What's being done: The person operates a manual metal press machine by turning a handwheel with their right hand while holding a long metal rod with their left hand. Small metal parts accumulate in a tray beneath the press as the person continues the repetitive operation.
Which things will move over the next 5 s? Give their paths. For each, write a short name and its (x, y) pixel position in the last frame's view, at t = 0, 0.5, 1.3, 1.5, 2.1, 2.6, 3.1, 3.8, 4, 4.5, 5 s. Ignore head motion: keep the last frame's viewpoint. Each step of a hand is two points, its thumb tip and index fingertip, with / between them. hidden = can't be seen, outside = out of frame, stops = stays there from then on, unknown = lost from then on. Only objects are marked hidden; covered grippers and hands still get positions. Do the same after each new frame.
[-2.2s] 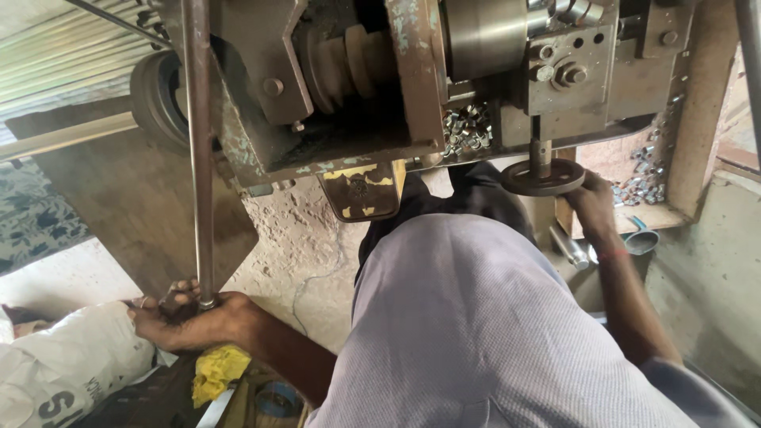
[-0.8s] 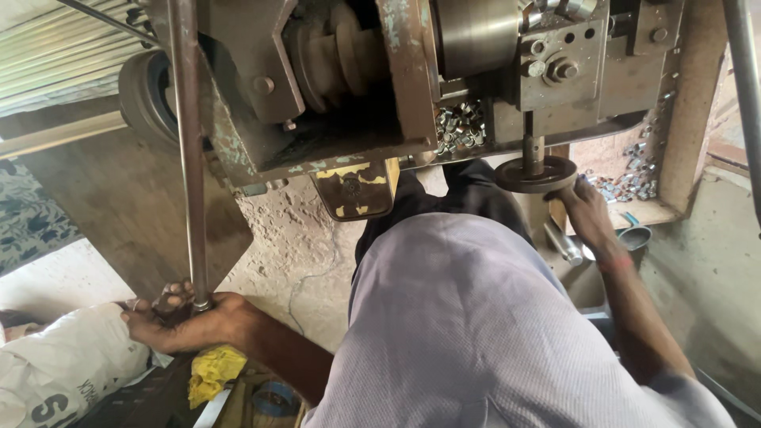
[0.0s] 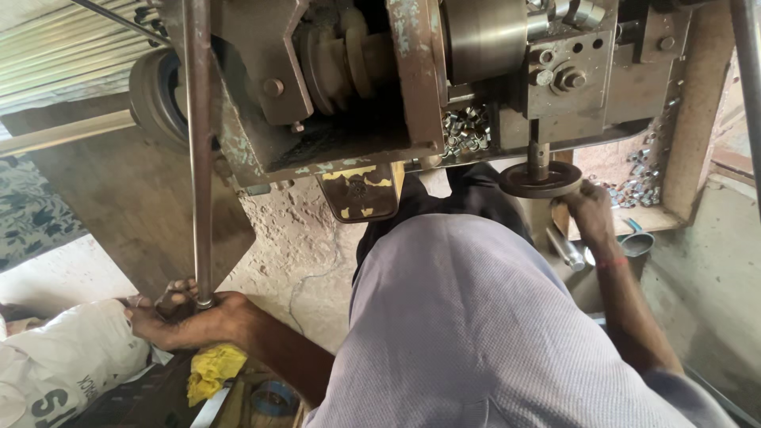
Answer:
right hand: (555, 196)/(543, 184) (598, 170)/(551, 174) (558, 186)/(554, 185) (506, 212)/(504, 215) (549, 198)/(546, 187) (590, 172)/(552, 172) (576, 176)/(543, 197) (509, 196)/(506, 192) (532, 185)/(527, 179) (509, 190)/(512, 183) (605, 169)/(557, 180)

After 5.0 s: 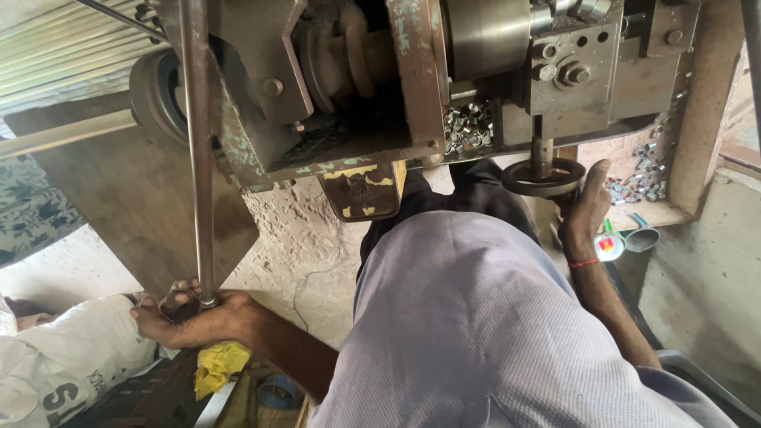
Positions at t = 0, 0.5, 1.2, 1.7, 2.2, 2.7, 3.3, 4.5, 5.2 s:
right hand: (609, 165)/(561, 176) (514, 182)/(521, 173) (539, 178)/(526, 172) (536, 184)/(530, 172) (612, 164)/(561, 177) (553, 182)/(535, 192) (504, 198)/(502, 203) (612, 166)/(565, 174) (518, 181)/(517, 178)

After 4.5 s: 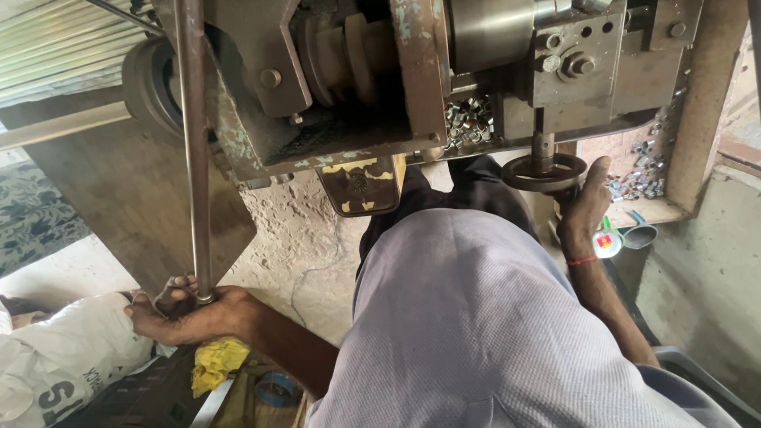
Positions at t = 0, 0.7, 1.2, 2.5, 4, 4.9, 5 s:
right hand: (611, 161)/(564, 169) (517, 177)/(516, 174) (531, 182)/(518, 174) (612, 157)/(564, 181) (545, 177)/(542, 170) (605, 162)/(570, 174) (549, 182)/(549, 171)

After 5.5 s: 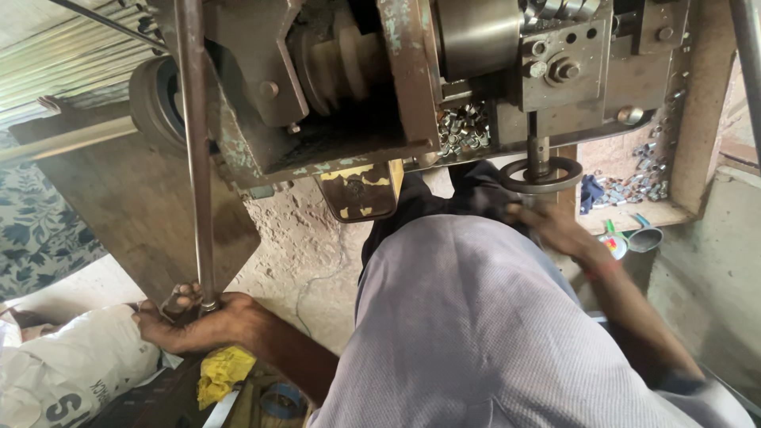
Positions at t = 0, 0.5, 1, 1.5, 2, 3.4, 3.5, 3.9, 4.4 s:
right hand: (518, 210)/(520, 210) (504, 201)/(502, 199) (549, 183)/(534, 198) (611, 163)/(565, 191) (540, 174)/(537, 173) (599, 166)/(555, 170) (607, 165)/(558, 174) (572, 172)/(551, 170) (543, 212)/(531, 205)

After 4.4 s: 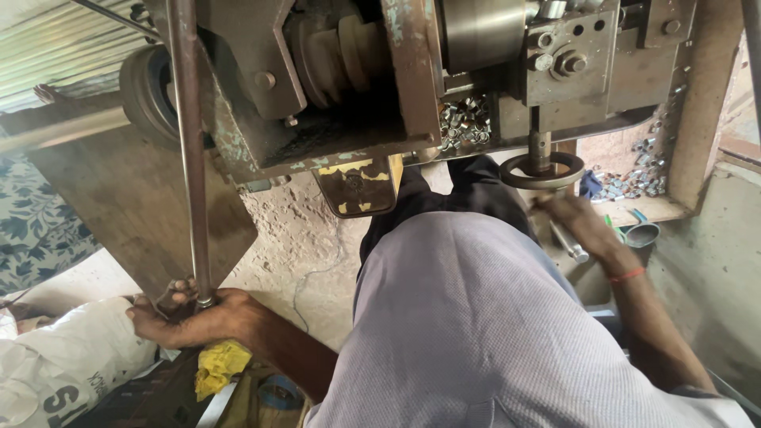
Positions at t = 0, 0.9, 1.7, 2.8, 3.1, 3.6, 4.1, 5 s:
right hand: (546, 207)/(533, 201) (521, 182)/(520, 177) (603, 163)/(563, 183) (503, 192)/(501, 179) (539, 175)/(544, 161) (610, 158)/(556, 172) (549, 179)/(539, 191) (530, 176)/(524, 165)

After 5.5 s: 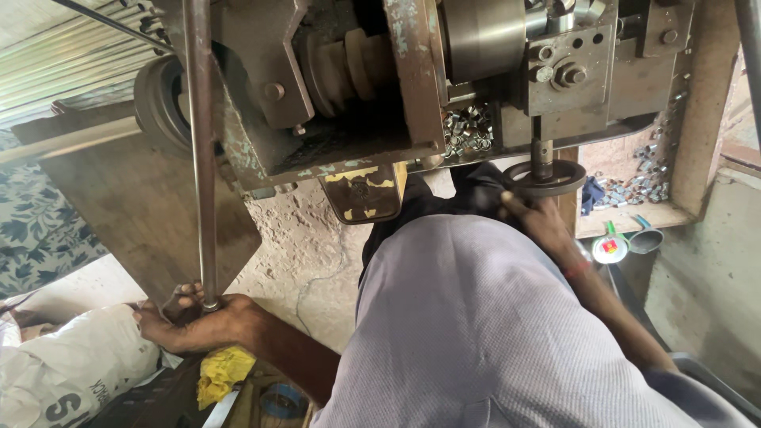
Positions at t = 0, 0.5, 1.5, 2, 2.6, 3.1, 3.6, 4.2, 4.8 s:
right hand: (512, 196)/(514, 188) (610, 162)/(561, 172) (507, 196)/(506, 196) (527, 200)/(525, 193) (603, 166)/(560, 168) (602, 168)/(565, 193) (570, 196)/(556, 203) (512, 200)/(499, 193) (591, 175)/(560, 171)

